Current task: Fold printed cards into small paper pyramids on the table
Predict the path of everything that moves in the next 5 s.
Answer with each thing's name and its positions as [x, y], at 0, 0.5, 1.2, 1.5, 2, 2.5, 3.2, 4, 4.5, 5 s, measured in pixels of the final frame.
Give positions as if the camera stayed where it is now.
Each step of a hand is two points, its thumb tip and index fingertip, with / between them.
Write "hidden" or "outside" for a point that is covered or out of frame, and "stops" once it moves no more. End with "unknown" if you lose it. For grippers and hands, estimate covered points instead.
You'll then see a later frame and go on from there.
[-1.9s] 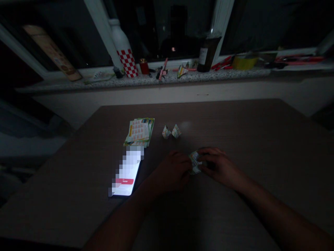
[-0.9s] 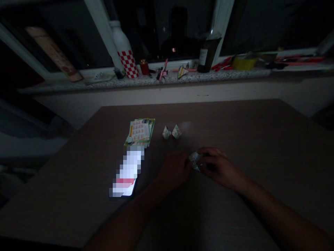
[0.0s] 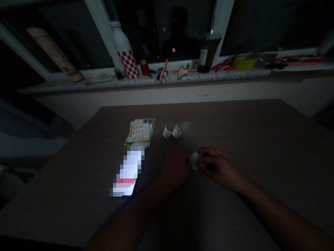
right hand: [201, 168]/[197, 165] [202, 168]/[196, 165] [202, 169]/[193, 161] [202, 168]/[193, 156] [201, 166]/[195, 149] [200, 167]/[190, 155] [202, 165]/[197, 161] [200, 168]/[192, 162] stops

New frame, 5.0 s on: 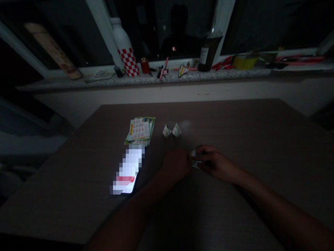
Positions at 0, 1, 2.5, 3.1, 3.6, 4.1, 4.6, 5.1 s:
left hand: [192, 158]/[189, 160] [193, 159]/[188, 160] [192, 158]/[189, 160] [192, 163]/[186, 161] [180, 162]/[181, 159] [191, 161]/[191, 160] [192, 159]/[192, 160] [199, 164]/[197, 164]
right hand: [199, 164]/[190, 161] [199, 165]/[191, 161] [200, 166]/[191, 161] [200, 166]/[191, 160] [201, 168]/[191, 160] [202, 165]/[196, 163] [207, 162]/[204, 163] [203, 167]/[202, 166]

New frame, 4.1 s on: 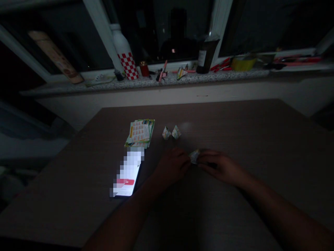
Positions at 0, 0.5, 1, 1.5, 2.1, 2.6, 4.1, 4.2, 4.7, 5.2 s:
partly folded printed card: [194, 158] [196, 159] [197, 158] [197, 160] [201, 161] [194, 165] [195, 168] stops
left hand: [190, 164]/[190, 163] [190, 162]/[190, 162] [197, 166]/[195, 166] [191, 163]/[189, 165] [193, 163]/[194, 160] [187, 167]/[190, 158] [191, 167]/[193, 166] [190, 167]/[192, 166] stops
right hand: [201, 167]/[195, 165] [205, 165]/[202, 165] [202, 170]/[200, 168] [205, 170]/[204, 169] [210, 163]/[208, 160] [199, 162]/[196, 161] [200, 167]/[193, 166] [200, 167]/[193, 166] [197, 167]/[192, 162] [195, 167]/[191, 161]

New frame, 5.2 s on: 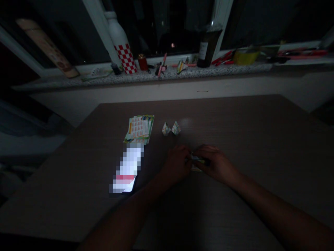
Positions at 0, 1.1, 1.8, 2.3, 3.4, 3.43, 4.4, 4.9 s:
right hand: [195, 163]/[191, 157] [197, 163]/[191, 156] [206, 164]/[194, 155] [201, 162]/[192, 154] [202, 164]/[193, 154] [203, 164]/[193, 154] [198, 163]/[190, 153] [196, 163]/[191, 153]

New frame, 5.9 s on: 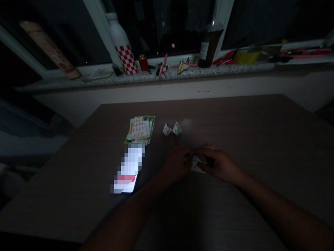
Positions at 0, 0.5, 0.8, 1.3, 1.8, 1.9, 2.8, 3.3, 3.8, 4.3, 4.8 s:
partly folded printed card: [197, 164] [197, 164] [197, 163] [196, 163] [193, 163] [193, 163] [194, 161] [195, 159] [197, 153] [196, 159] [194, 161]
left hand: [190, 161]/[192, 159] [191, 161]/[192, 159] [191, 162]/[192, 159] [191, 164]/[192, 158] [184, 164]/[187, 157] [183, 163]/[186, 157] [190, 165]/[188, 157] [189, 161]/[188, 159] [194, 159]/[189, 152] [198, 160]/[195, 157] [198, 159]/[197, 158]
right hand: [201, 164]/[193, 155] [198, 162]/[191, 154] [198, 162]/[191, 153] [198, 162]/[192, 154] [198, 163]/[192, 154] [198, 163]/[192, 154] [199, 163]/[191, 151] [199, 162]/[195, 146] [200, 160]/[200, 146] [201, 160]/[201, 147] [205, 160]/[202, 156]

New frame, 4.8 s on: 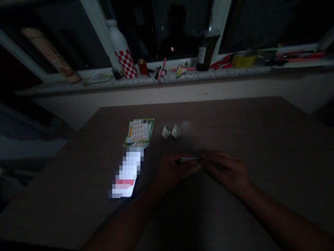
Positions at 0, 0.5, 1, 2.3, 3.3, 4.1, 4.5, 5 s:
partly folded printed card: [193, 165] [193, 167] [195, 170] [194, 175] [194, 177] [194, 179] [197, 164] [202, 165]
left hand: [196, 163]/[196, 162] [197, 165]/[198, 164] [199, 167]/[199, 167] [201, 170]/[198, 171] [201, 173]/[197, 174] [200, 177]/[197, 176] [196, 167]/[193, 166] [196, 168]/[196, 168]
right hand: [203, 163]/[200, 160] [203, 164]/[199, 162] [204, 167]/[202, 169] [202, 168]/[215, 179] [203, 167]/[211, 176] [202, 171]/[210, 181] [207, 161]/[215, 172] [201, 168]/[201, 171]

